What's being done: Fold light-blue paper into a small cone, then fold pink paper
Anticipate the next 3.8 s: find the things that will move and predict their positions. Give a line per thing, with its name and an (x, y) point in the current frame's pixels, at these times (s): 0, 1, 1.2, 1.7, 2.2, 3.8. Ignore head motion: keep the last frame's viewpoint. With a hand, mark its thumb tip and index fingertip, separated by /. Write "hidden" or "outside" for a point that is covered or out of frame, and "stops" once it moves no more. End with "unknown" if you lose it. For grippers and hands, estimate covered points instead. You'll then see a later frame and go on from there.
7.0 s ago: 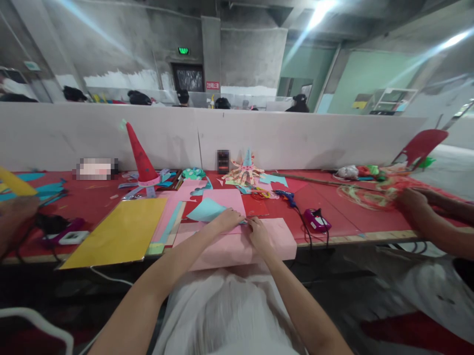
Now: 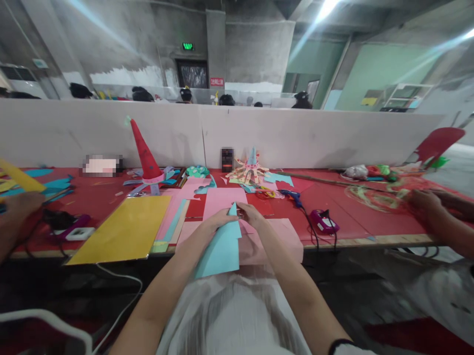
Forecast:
light-blue paper sheet: (223, 248) (222, 251) (220, 252) (219, 247) (221, 248) (233, 212)
left hand: (239, 218)/(240, 213) (237, 220)/(243, 214) (235, 221)/(238, 216) (238, 220)/(241, 215) (240, 220)/(245, 215) (215, 201)/(219, 201)

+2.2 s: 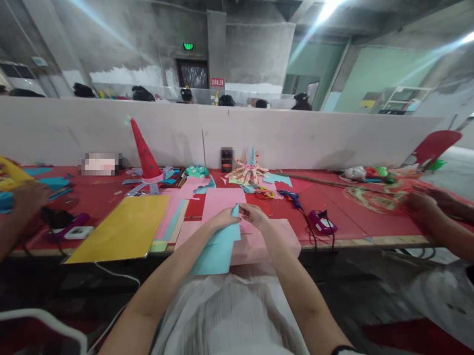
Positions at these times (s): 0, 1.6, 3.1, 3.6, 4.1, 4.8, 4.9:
light-blue paper sheet: (220, 248) (232, 212) (219, 215) (216, 217) (189, 209) (204, 218) (206, 217)
left hand: (239, 220)/(244, 215) (214, 201)/(219, 201) (238, 192)/(239, 185) (235, 193)/(237, 187) (225, 192)/(229, 188) (227, 198)/(229, 195) (228, 199)/(229, 196)
right hand: (240, 204)/(238, 205) (246, 205)/(239, 214) (235, 179)/(234, 178) (234, 180)/(235, 182) (234, 183)/(237, 185) (237, 186)/(237, 186) (239, 186)/(238, 186)

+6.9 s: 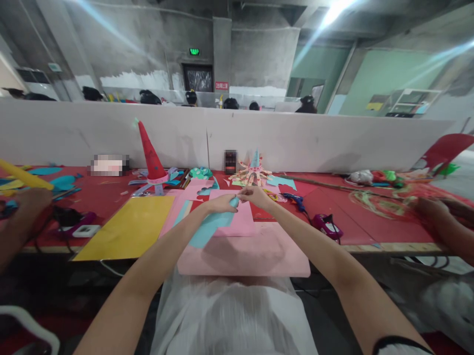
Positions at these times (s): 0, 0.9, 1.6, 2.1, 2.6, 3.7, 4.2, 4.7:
light-blue paper sheet: (212, 223) (213, 222) (215, 222) (213, 223) (191, 218) (192, 220) (195, 221) (215, 224)

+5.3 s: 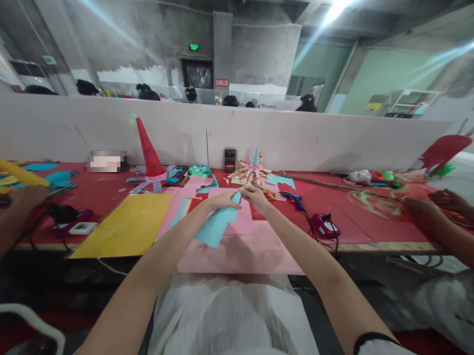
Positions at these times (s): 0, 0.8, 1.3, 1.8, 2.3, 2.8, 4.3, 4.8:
light-blue paper sheet: (218, 222) (220, 222) (223, 224) (222, 223) (225, 223) (223, 222) (227, 218) (232, 224)
right hand: (241, 190)/(242, 190) (245, 189)/(243, 191) (246, 189)/(245, 190) (245, 188)/(244, 189) (246, 187)/(243, 190) (245, 187)/(243, 189) (249, 181)/(248, 182) (297, 198)/(301, 197)

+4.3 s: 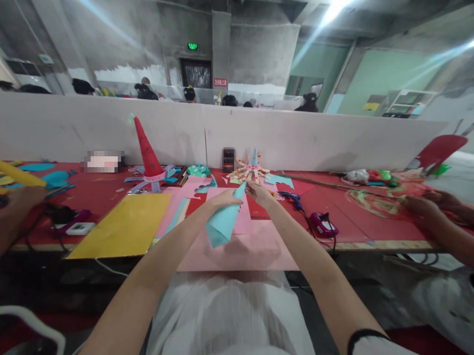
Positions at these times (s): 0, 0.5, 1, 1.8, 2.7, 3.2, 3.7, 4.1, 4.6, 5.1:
blue hot glue gun: (293, 197) (290, 196) (294, 195) (248, 201) (244, 201) (242, 201) (242, 202) (243, 202) (247, 201) (284, 204)
right hand: (247, 180)/(247, 182) (295, 198)/(299, 196) (300, 201)/(303, 199) (250, 207)/(255, 201) (245, 209)/(251, 200) (246, 209)/(250, 200) (246, 209)/(249, 200) (247, 209)/(250, 200) (249, 208)/(255, 200) (282, 207)/(290, 206)

